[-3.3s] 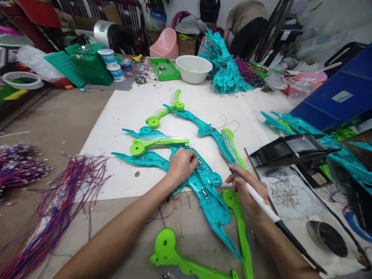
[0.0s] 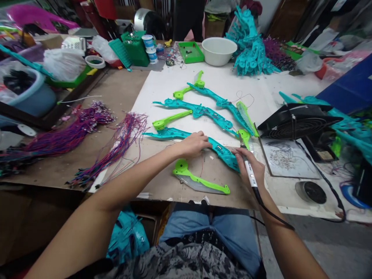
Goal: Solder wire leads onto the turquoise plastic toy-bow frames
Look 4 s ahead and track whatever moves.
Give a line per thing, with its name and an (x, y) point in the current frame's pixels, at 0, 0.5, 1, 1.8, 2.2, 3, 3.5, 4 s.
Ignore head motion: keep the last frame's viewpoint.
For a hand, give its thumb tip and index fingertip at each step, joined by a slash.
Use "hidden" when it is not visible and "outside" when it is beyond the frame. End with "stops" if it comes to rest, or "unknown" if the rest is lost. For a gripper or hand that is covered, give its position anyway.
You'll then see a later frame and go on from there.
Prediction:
white soldering iron: (250, 172) (238, 182) (212, 168) (219, 164) (219, 167) (226, 175) (220, 174) (229, 184)
left hand: (201, 150)/(210, 150) (199, 134)/(202, 132) (192, 154)/(191, 150) (193, 143)/(185, 149) (196, 140)/(191, 146) (194, 145)/(192, 150) (189, 150)/(191, 150) (201, 154)/(206, 156)
right hand: (236, 155)/(235, 149) (223, 163)/(222, 159) (205, 158)/(203, 152) (210, 153)/(210, 145) (211, 156)/(209, 149) (214, 160)/(214, 155) (207, 160)/(208, 157) (220, 165)/(218, 162)

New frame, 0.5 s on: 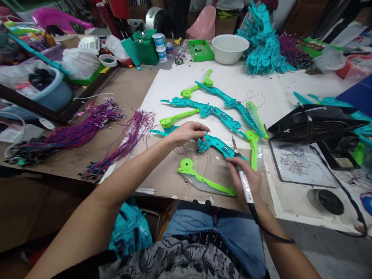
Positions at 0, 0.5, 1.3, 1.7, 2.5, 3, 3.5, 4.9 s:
white soldering iron: (245, 184) (219, 168) (225, 164) (225, 167) (233, 176) (226, 175) (235, 186) (302, 208)
left hand: (206, 133)/(210, 132) (198, 154)/(197, 149) (200, 142)/(192, 148) (203, 139)/(197, 145) (201, 144)/(198, 149) (195, 148)/(197, 149) (207, 153)/(212, 156) (216, 146)/(216, 149)
right hand: (230, 164)/(229, 159) (211, 157)/(210, 151) (217, 153)/(217, 145) (217, 156)/(215, 149) (221, 160)/(221, 155) (213, 159)/(214, 157) (227, 166)/(225, 163) (283, 182)/(279, 167)

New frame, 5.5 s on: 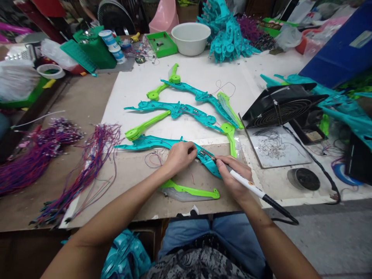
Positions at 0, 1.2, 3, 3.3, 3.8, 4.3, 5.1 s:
white soldering iron: (245, 183) (244, 186) (359, 243) (322, 201) (241, 199) (228, 196) (357, 203)
round black flux tin: (305, 179) (305, 179) (305, 179) (308, 180) (227, 171) (216, 170) (299, 182)
left hand: (194, 151)/(196, 153) (194, 151)/(196, 154) (198, 174)/(198, 178) (208, 164)/(207, 163) (207, 165)/(206, 167) (205, 162)/(204, 166) (202, 155)/(199, 157)
right hand: (218, 160)/(214, 159) (218, 163)/(213, 162) (336, 198)/(332, 186) (295, 184)/(331, 180) (225, 181)/(233, 166) (216, 179)/(219, 164) (328, 171)/(319, 166)

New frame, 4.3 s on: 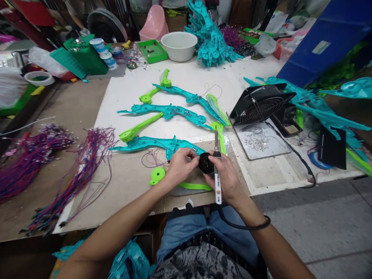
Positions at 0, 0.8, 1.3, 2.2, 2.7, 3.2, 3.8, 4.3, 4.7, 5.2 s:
white soldering iron: (217, 184) (323, 181) (303, 158) (245, 183) (239, 182) (245, 182) (227, 170) (211, 165) (213, 165) (213, 171)
round black flux tin: (206, 163) (281, 170) stops
left hand: (197, 157)/(196, 161) (194, 152)/(192, 154) (195, 152)/(192, 154) (193, 153)/(193, 156) (193, 153)/(193, 155) (194, 153)/(194, 155) (195, 156)/(196, 155) (164, 166)/(160, 161) (166, 162)/(168, 160) (168, 145)/(174, 142)
right hand: (207, 171)/(207, 155) (300, 156)/(294, 153) (282, 141)/(277, 142) (219, 167)/(215, 161) (216, 168)/(210, 162) (220, 166)/(215, 161) (208, 163)/(208, 150) (200, 162)/(197, 148) (200, 164)/(198, 149) (200, 167)/(198, 153)

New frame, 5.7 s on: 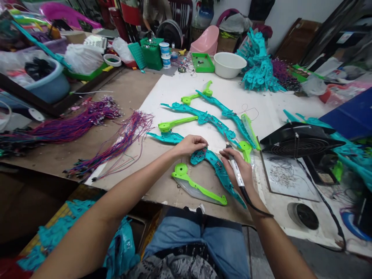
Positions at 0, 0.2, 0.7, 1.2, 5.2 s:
white soldering iron: (237, 172) (226, 155) (220, 152) (220, 155) outside
left hand: (206, 146)/(208, 147) (205, 146)/(207, 144) (201, 147)/(202, 141) (199, 150)/(201, 151) unknown
right hand: (223, 158)/(223, 150) (211, 150)/(213, 140) (204, 148)/(208, 137) (204, 151)/(208, 140) outside

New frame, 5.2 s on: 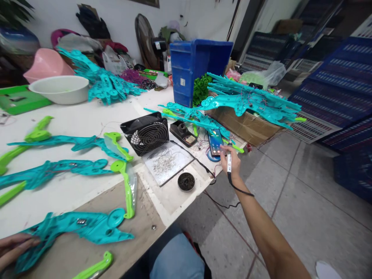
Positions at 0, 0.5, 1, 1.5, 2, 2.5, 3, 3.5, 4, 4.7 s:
white soldering iron: (229, 162) (217, 156) (223, 195) (172, 247) (104, 278) (23, 263) (53, 234) (56, 232) (57, 230) (49, 244)
turquoise toy-bow frame: hidden hidden (42, 234) (37, 240) (31, 246) (6, 258) (28, 247) (31, 243) (29, 243) (25, 248)
black smartphone: (216, 143) (215, 143) (209, 168) (153, 214) (50, 274) stops
right hand: (221, 153)/(221, 148) (211, 153)/(221, 144) (207, 183)/(224, 174) (158, 230)/(174, 215) (96, 244)/(85, 242) (3, 258)/outside (30, 242)/(32, 224) (29, 241)/(36, 222) (30, 239)/(40, 219) (32, 245)/(18, 241)

